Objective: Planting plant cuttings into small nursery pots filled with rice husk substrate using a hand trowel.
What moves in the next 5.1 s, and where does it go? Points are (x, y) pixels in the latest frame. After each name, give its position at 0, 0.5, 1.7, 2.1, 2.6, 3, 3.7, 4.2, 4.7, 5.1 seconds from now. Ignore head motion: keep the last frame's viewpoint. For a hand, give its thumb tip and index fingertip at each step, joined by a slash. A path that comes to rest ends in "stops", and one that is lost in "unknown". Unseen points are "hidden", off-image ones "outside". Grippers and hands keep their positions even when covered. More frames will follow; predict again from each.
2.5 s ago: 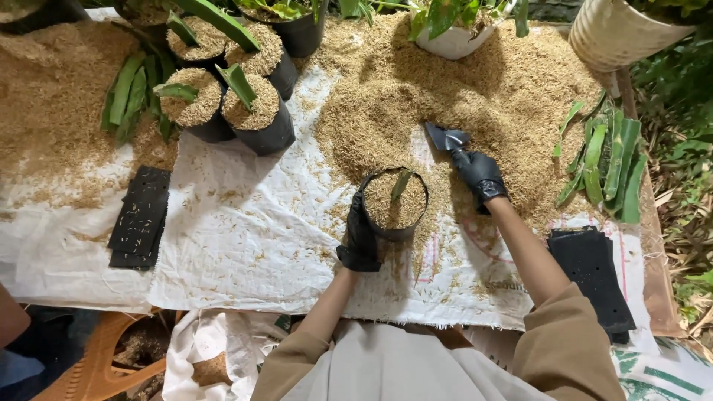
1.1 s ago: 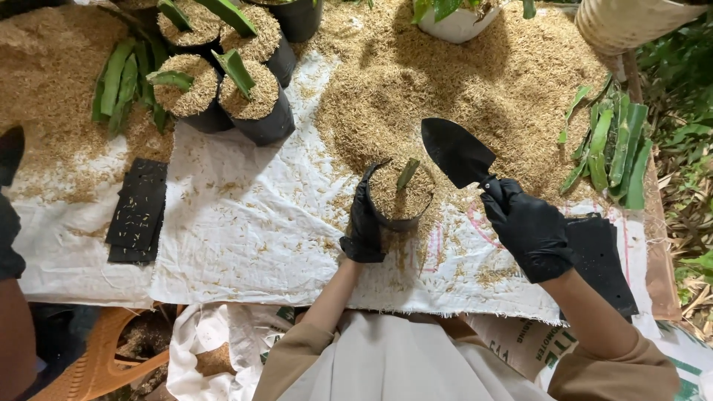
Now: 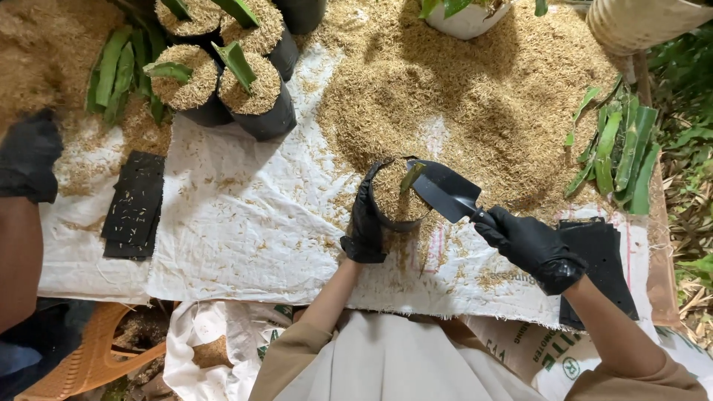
black hand trowel: (460, 203) (458, 191) (451, 185) (432, 174) (464, 126) (472, 145) (486, 173) (462, 192) (461, 191) (480, 176)
left hand: (380, 174)/(381, 159) (380, 180)/(368, 163) (358, 157)/(376, 160) (404, 229)/(391, 188) (427, 213)/(365, 180) (436, 214)/(371, 192) (426, 223)/(368, 175) (425, 220)/(370, 167) (403, 220)/(375, 169) (395, 173)/(378, 144)
right hand: (477, 236)/(482, 222) (492, 216)/(492, 200) (427, 208)/(416, 204) (446, 188)/(444, 194) (464, 138)/(471, 147) (489, 159)/(489, 159) (506, 204)/(515, 191) (481, 209)/(494, 216) (475, 218)/(485, 216) (464, 205)/(454, 204)

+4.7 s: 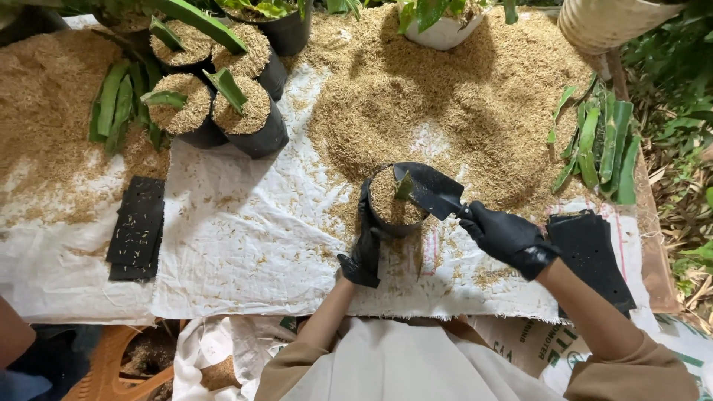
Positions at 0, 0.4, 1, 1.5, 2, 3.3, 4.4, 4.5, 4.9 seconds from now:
black hand trowel: (447, 200) (465, 185) (427, 165) (443, 172) (458, 134) (441, 214) (423, 129) (421, 127) (457, 155)
left hand: (393, 232)/(363, 185) (384, 188)/(365, 161) (355, 211)/(350, 186) (403, 238)/(349, 196) (405, 232)/(349, 193) (421, 230)/(358, 204) stops
right hand: (462, 226)/(472, 223) (453, 214)/(443, 214) (420, 197)/(414, 196) (444, 193)/(448, 192) (466, 155)/(474, 152) (458, 250)/(468, 228) (430, 146)/(436, 137) (429, 142)/(435, 134) (479, 180)/(486, 166)

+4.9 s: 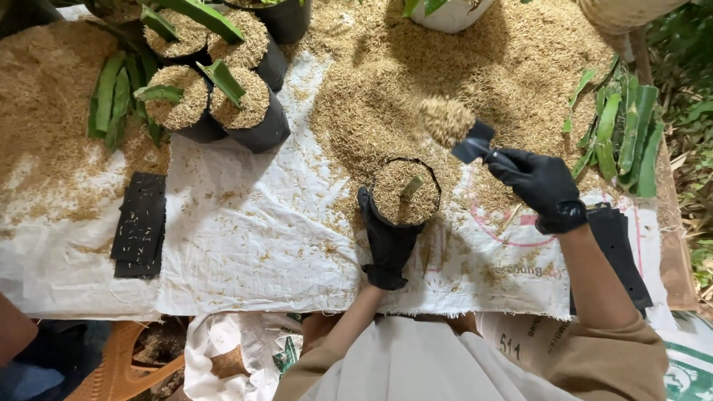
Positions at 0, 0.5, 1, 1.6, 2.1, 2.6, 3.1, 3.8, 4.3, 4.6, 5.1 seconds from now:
black hand trowel: (470, 140) (470, 186) (472, 187) (462, 163) (451, 163) (450, 210) (487, 191) (435, 146) (458, 139) (474, 118) (475, 175)
left hand: (429, 217)/(365, 194) (422, 219)/(366, 195) (422, 221)/(369, 190) (427, 218)/(365, 195) (427, 219)/(365, 194) (431, 219)/(366, 193) (353, 215)/(354, 174) (370, 194)/(370, 179) (430, 217)/(371, 172) stops
right hand: (493, 167)/(500, 152) (502, 214)/(506, 192) (503, 214)/(507, 190) (497, 188)/(499, 163) (482, 190)/(487, 165) (469, 253)/(479, 224) (480, 232)/(478, 230) (426, 195)/(432, 171) (461, 157)/(466, 156) (476, 139)/(483, 137) (503, 204)/(510, 187)

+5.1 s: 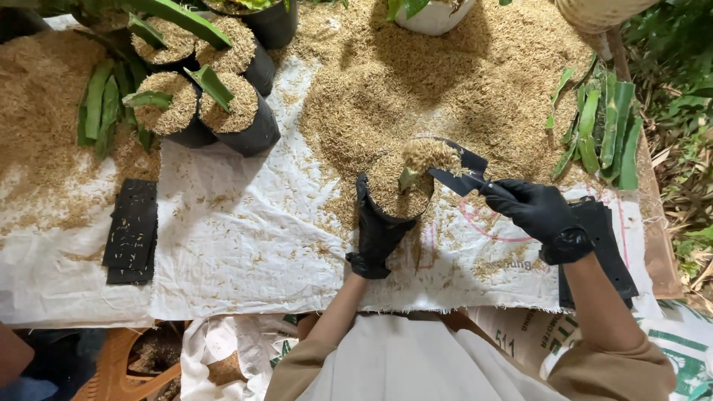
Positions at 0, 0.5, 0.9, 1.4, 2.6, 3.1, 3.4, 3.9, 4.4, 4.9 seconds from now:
black hand trowel: (461, 174) (478, 210) (489, 202) (468, 205) (448, 208) (438, 156) (438, 164) (396, 140) (451, 148) (471, 205)
left hand: (416, 216)/(360, 178) (414, 217)/(361, 181) (413, 218)/(363, 186) (417, 219)/(362, 182) (372, 162)/(381, 151) (366, 204)/(350, 190) (408, 241)/(352, 182) (408, 229)/(356, 180) stops
right hand: (489, 201)/(495, 184) (515, 239)/(514, 216) (521, 234)/(527, 207) (485, 239)/(498, 233) (409, 230)/(413, 218) (414, 187)/(417, 192) (442, 183)/(448, 182) (405, 152)/(410, 149) (468, 167)/(482, 162) (504, 223)/(508, 205)

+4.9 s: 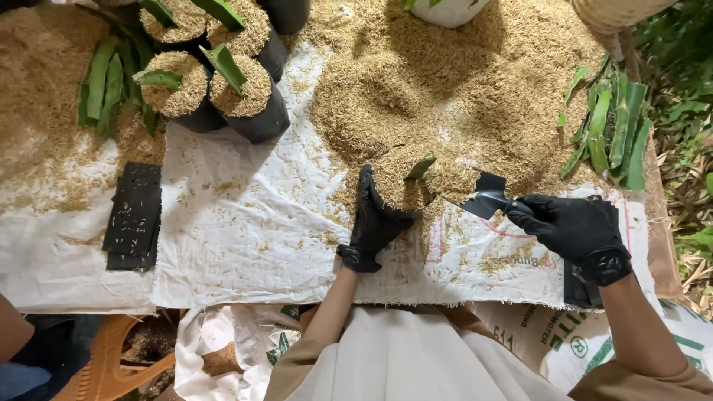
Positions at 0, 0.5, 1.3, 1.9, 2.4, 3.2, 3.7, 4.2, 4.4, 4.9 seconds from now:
black hand trowel: (482, 197) (488, 205) (498, 167) (471, 195) (462, 197) (443, 158) (506, 188) (468, 222) (468, 223) (430, 218)
right hand: (517, 216)/(520, 198) (528, 225)/(530, 203) (528, 177)/(534, 165) (485, 218)/(486, 220) (481, 226)/(492, 222) (477, 181)/(472, 170) (537, 219)/(530, 208) (494, 246)/(495, 227) (488, 248)/(496, 234) (453, 248)/(462, 234)

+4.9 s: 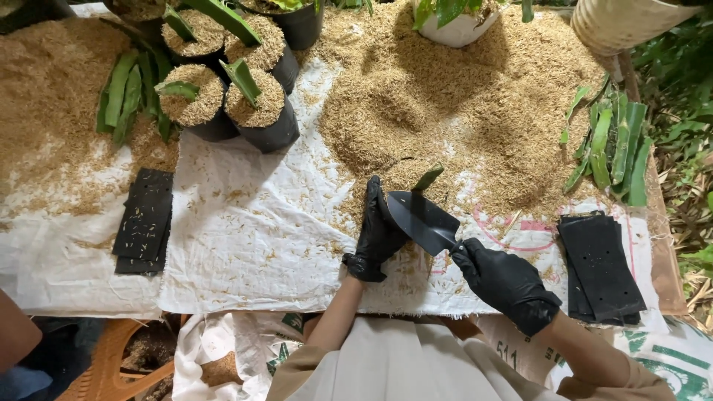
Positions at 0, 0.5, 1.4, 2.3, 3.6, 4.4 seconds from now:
black hand trowel: (435, 229) (475, 244) (424, 135) (446, 138) (466, 193) (466, 192)
left hand: (416, 227)/(374, 179) (419, 230)/(375, 183) (421, 229)/(374, 177) (420, 231)/(373, 180) (405, 242)/(356, 176) (412, 225)/(382, 153)
right hand: (457, 259)/(466, 246) (504, 267)/(505, 253) (430, 149)/(439, 152) (471, 151)/(478, 138) (458, 227)/(494, 188) (445, 171)/(414, 176)

